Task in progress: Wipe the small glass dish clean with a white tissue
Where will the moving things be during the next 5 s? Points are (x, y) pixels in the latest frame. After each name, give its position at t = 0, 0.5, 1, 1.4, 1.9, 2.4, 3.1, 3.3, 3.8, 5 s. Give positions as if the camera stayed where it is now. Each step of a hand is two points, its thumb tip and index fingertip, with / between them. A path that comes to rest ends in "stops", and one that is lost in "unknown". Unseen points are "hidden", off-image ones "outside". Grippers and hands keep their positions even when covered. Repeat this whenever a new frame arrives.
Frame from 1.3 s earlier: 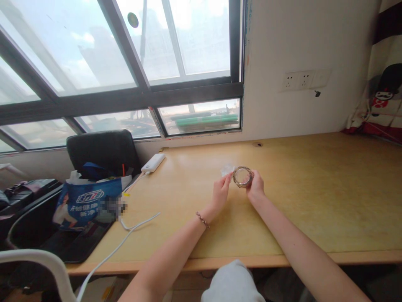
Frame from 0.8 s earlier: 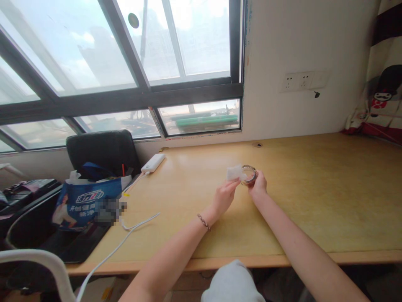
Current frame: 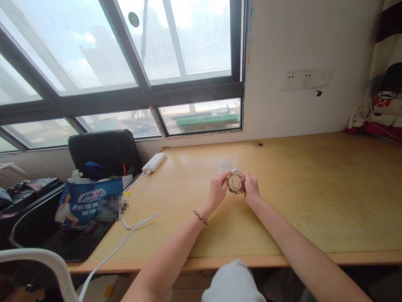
small glass dish: (236, 182) (246, 172) (246, 169) (243, 168) (232, 175) (229, 173) (237, 169) (258, 159) (293, 156) (293, 158)
white tissue: (227, 169) (232, 175) (238, 178) (235, 172) (226, 169) (224, 179) (233, 184) (238, 176) (235, 179) (239, 186)
left hand: (228, 179)/(234, 172) (235, 182)/(238, 176) (240, 188)/(248, 182) (236, 186)/(244, 179) (225, 173)/(229, 168) (221, 171)/(234, 174) (226, 173)/(235, 179) (234, 180)/(236, 176) (231, 178)/(232, 176) (234, 179)/(239, 181)
right hand: (244, 173)/(243, 178) (258, 166)/(254, 173) (253, 165)/(248, 173) (245, 169)/(245, 176) (228, 183)/(229, 183) (225, 186)/(226, 184) (233, 176)/(234, 175) (254, 165)/(255, 165) (290, 160)/(291, 159) (242, 180)/(240, 180)

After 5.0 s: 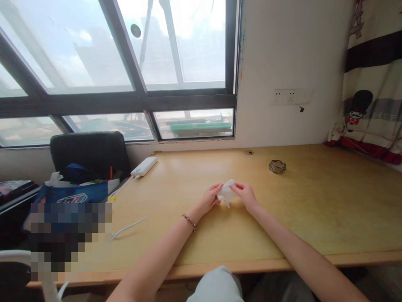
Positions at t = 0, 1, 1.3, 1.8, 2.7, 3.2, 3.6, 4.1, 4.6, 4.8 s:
white tissue: (227, 192) (232, 192) (225, 188) (228, 196) (227, 190) (229, 186) (231, 180) stops
left hand: (223, 185)/(228, 188) (225, 188)/(228, 186) (216, 181)/(221, 183) (225, 189)/(228, 190) (223, 186)/(225, 186) (224, 187)/(227, 191) (219, 183)/(221, 183) (222, 187)/(224, 183) stops
right hand: (230, 186)/(229, 187) (241, 179)/(240, 184) (236, 183)/(237, 186) (234, 188)/(236, 183) (234, 186)/(232, 190) (237, 183)/(235, 187) (241, 180)/(241, 184) (238, 188)/(235, 182) (238, 185)/(238, 188) (239, 183)/(237, 186)

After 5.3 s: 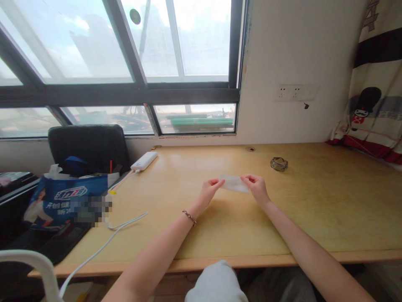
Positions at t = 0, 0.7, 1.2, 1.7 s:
left hand: (224, 182)/(227, 182) (226, 180)/(229, 182) (226, 182)/(225, 172) (230, 188)/(233, 183)
right hand: (243, 178)/(242, 181) (241, 178)/(244, 175) (243, 177)/(245, 173) (253, 170)/(244, 169)

